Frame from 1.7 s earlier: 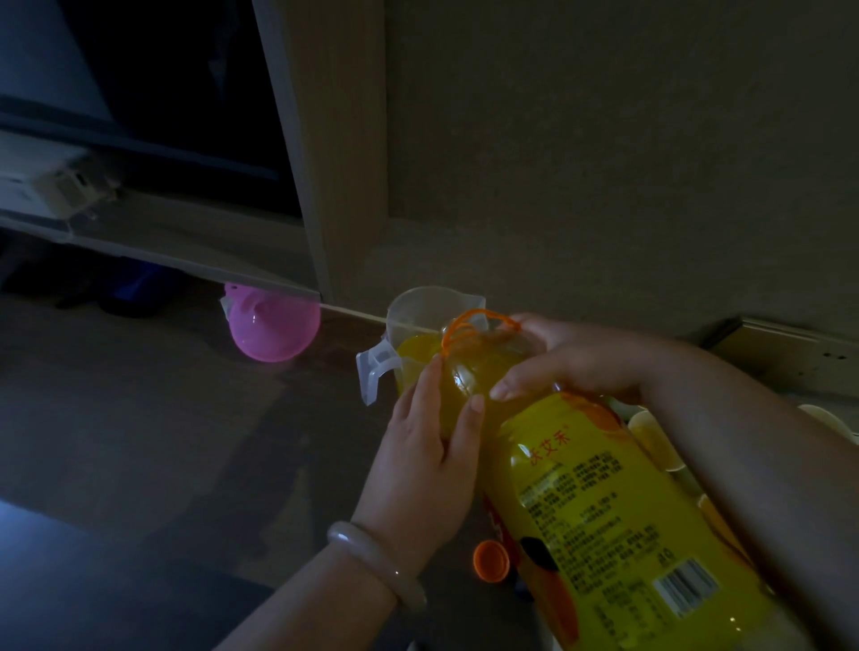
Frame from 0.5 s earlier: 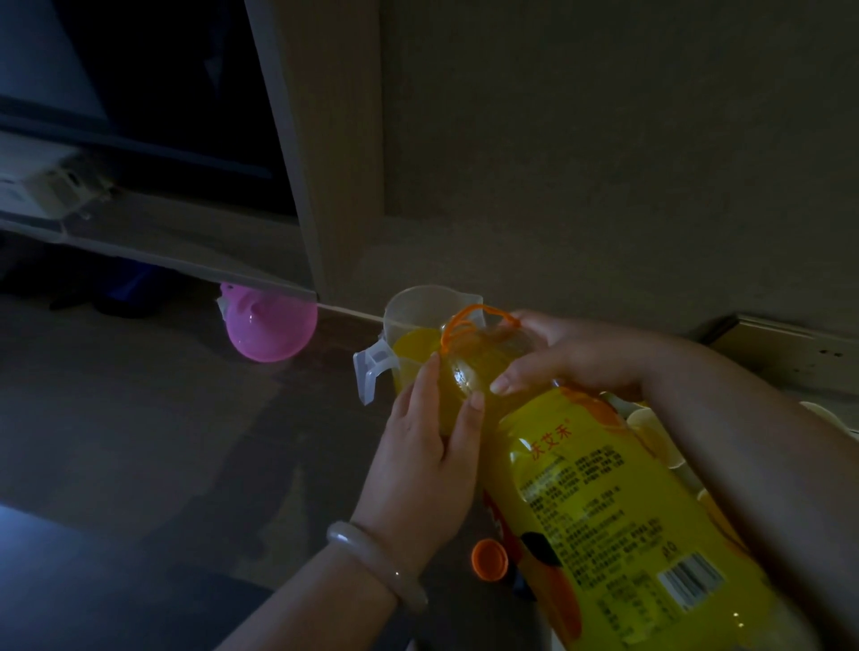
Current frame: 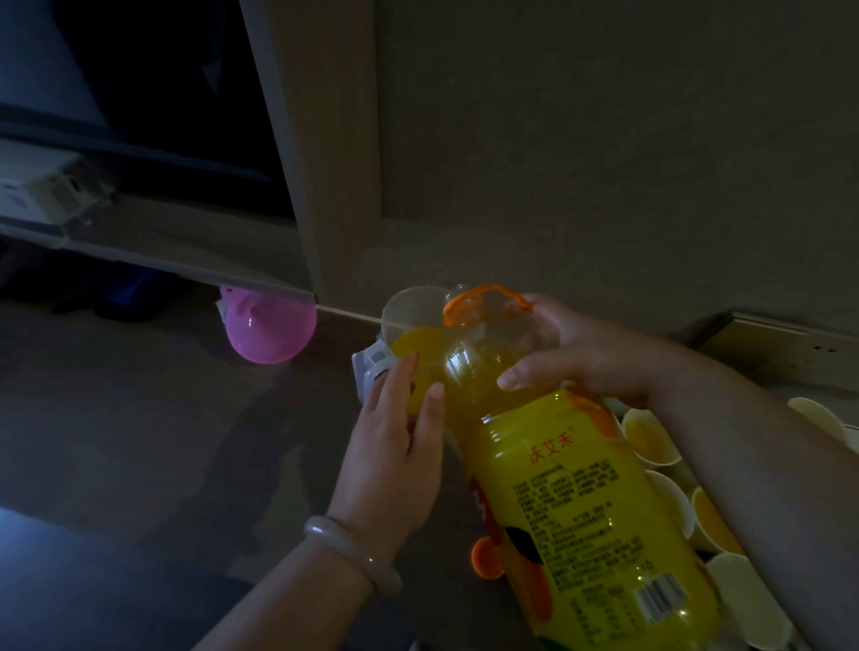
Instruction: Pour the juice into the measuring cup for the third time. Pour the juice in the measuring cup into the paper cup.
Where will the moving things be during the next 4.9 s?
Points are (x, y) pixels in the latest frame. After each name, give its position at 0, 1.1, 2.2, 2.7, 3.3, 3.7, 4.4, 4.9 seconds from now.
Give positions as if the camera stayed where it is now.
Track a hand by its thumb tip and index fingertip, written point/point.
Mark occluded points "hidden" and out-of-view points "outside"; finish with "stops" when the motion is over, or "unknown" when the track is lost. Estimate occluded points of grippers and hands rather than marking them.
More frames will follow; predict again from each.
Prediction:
large orange juice bottle: (570, 477) (587, 330) (501, 311) stops
clear plastic measuring cup: (417, 338) (422, 356) (408, 393) (422, 395) (434, 409) (438, 417) (622, 453) (771, 445)
left hand: (441, 387)/(426, 344) (367, 390)/(366, 345) (373, 457)/(366, 414) (409, 470)/(394, 439) (402, 507)/(422, 470) (386, 493)/(406, 469) (451, 479)/(462, 463) (533, 472)/(540, 464)
right hand: (509, 394)/(481, 314) (580, 320)/(695, 182) (475, 307)/(550, 233) (472, 326)/(576, 247) (431, 439)/(431, 485) (447, 446)/(450, 502) (694, 504)/(702, 592) (836, 473)/outside

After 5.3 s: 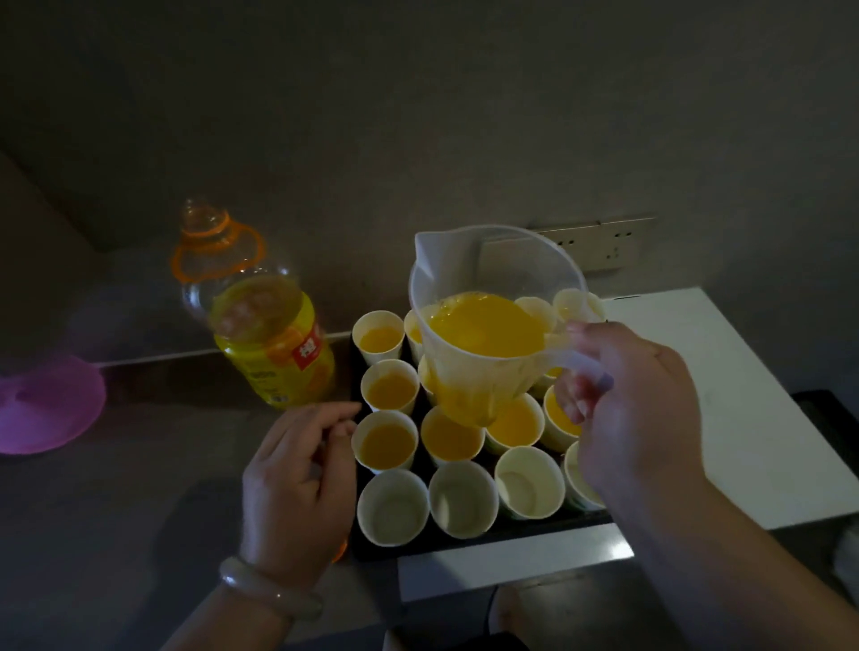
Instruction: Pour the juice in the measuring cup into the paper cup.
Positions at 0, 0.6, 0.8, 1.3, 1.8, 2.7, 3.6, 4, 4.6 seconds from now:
clear plastic measuring cup: (491, 319) (653, 274) (666, 270) (669, 269) (686, 260) (629, 259) (599, 269) (601, 265) (616, 266)
white paper cup: (578, 475) (578, 475) (578, 475) (608, 476) (620, 470) (471, 296) (478, 296) (480, 300) (479, 304)
left hand: (337, 420)/(356, 408) (636, 509)/(608, 422) (643, 516)/(594, 432) (637, 499)/(609, 413) (664, 501)/(624, 436) (514, 320)/(475, 259) (522, 319)/(485, 257) (525, 322)/(485, 264) (522, 330)/(486, 270)
right hand: (564, 327)/(580, 385) (730, 281)/(738, 347) (741, 278)/(744, 336) (743, 274)/(738, 330) (755, 260)/(761, 311) (717, 213)/(730, 251) (658, 185)/(669, 205) (643, 179)/(664, 200) (631, 174)/(663, 205)

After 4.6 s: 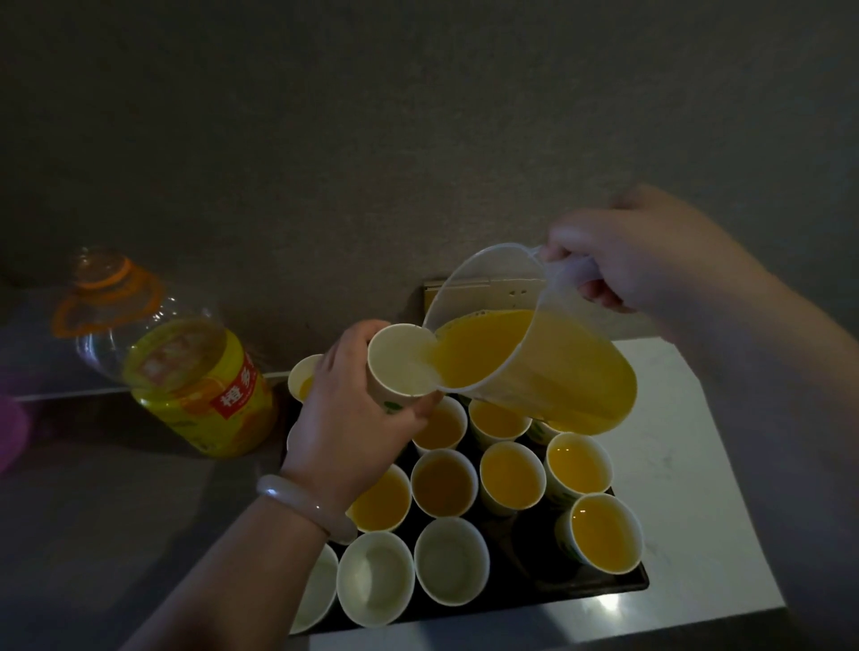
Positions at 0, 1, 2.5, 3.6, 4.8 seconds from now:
clear plastic measuring cup: (523, 345) (531, 345) (552, 345) (620, 334) (599, 354)
white paper cup: (404, 364) (407, 369) (424, 384) (569, 540) (547, 551)
left hand: (439, 399)/(402, 333) (441, 409)/(400, 336) (465, 417)/(418, 353) (600, 586)/(591, 491) (563, 590)/(564, 489)
right hand: (541, 246)/(568, 285) (519, 251)/(545, 285) (661, 288)/(675, 316) (748, 311)/(760, 344) (716, 327)/(719, 349)

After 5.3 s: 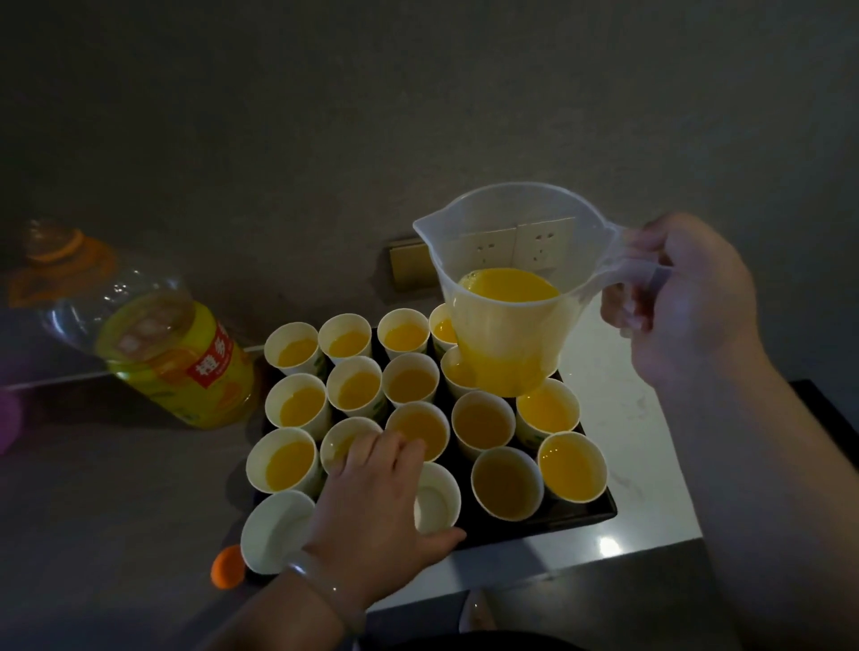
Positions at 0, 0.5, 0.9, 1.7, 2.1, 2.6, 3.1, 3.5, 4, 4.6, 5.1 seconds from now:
clear plastic measuring cup: (513, 286) (494, 288) (485, 276) (431, 287) (429, 288) (430, 299) (427, 296) (429, 297) (431, 296) (430, 292) (447, 287)
white paper cup: (436, 499) (435, 502) (397, 411) (347, 342) (352, 344) (352, 349) (352, 349) (355, 349) (356, 348) (358, 346) (363, 342)
left hand: (472, 537)/(427, 471) (458, 538)/(428, 468) (422, 439)/(390, 360) (372, 368)/(340, 296) (380, 372)/(345, 301) (381, 378)/(342, 300) (386, 376)/(341, 296) (387, 376)/(342, 294) (387, 372)/(341, 293) (392, 371)/(346, 294) (391, 363)/(351, 292)
right hand: (623, 241)/(630, 262) (600, 244)/(604, 262) (589, 225)/(587, 251) (467, 212)/(502, 248) (445, 211)/(487, 239) (425, 217)/(473, 242) (419, 219)/(473, 240) (414, 221)/(467, 236) (411, 221)/(469, 234) (443, 209)/(458, 240) (526, 202)/(531, 223)

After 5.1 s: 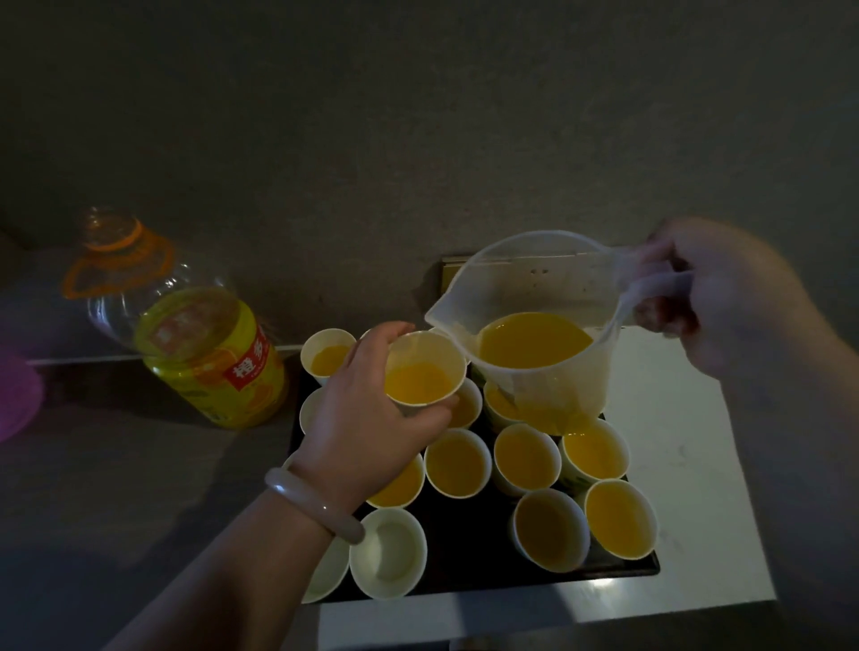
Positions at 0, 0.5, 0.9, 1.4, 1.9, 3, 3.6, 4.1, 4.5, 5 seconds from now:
clear plastic measuring cup: (534, 329) (561, 356) (576, 389) (574, 394) (560, 376) (595, 341) (583, 342) (584, 338) (587, 343) (597, 341)
white paper cup: (424, 370) (446, 416) (443, 419) (445, 419) (445, 412) (500, 527) (486, 541) (487, 538) (489, 540) hidden
left hand: (457, 399)/(418, 317) (483, 450)/(443, 360) (476, 451)/(438, 353) (473, 457)/(440, 355) (483, 447)/(441, 351) (529, 580)/(527, 462) (501, 566)/(517, 479) (488, 600)/(501, 503) (501, 594)/(509, 494) (582, 597)/(537, 519)
right hand: (638, 248)/(647, 274) (657, 274)/(669, 316) (606, 307)/(668, 348) (572, 311)/(644, 338) (618, 296)/(672, 337) (745, 292)/(752, 329) (720, 298)/(729, 319) (720, 296)/(726, 311) (719, 301)/(725, 317) (728, 302)/(747, 323)

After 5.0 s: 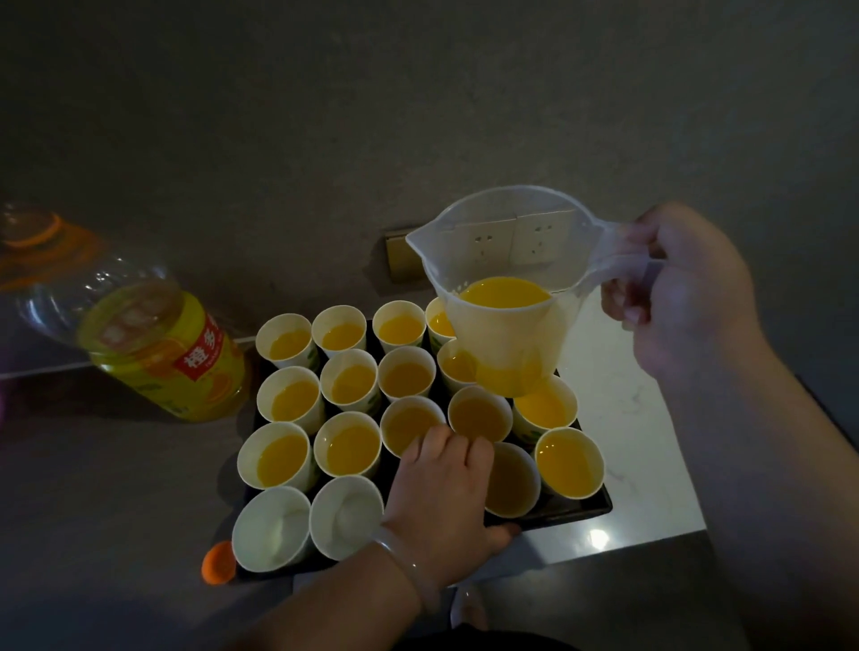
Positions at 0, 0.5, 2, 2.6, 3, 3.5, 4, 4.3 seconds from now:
clear plastic measuring cup: (509, 287) (507, 291) (400, 298) (362, 312) (329, 318) (327, 321) (322, 315) (319, 312)
white paper cup: (513, 481) (513, 479) (493, 481) stops
white paper cup: (346, 517) (346, 517) (303, 524) (214, 396) (203, 385) (185, 390) stops
left hand: (527, 535)/(485, 469) (523, 522)/(490, 466) (370, 548)/(342, 477) (309, 417)/(255, 337) (309, 403)/(251, 316) stops
right hand: (622, 237)/(632, 251) (615, 240)/(625, 258) (502, 234)/(495, 247) (431, 234)/(457, 269) (345, 225)/(403, 243) (307, 228)/(367, 247) (308, 223)/(371, 238) (305, 219)/(370, 232)

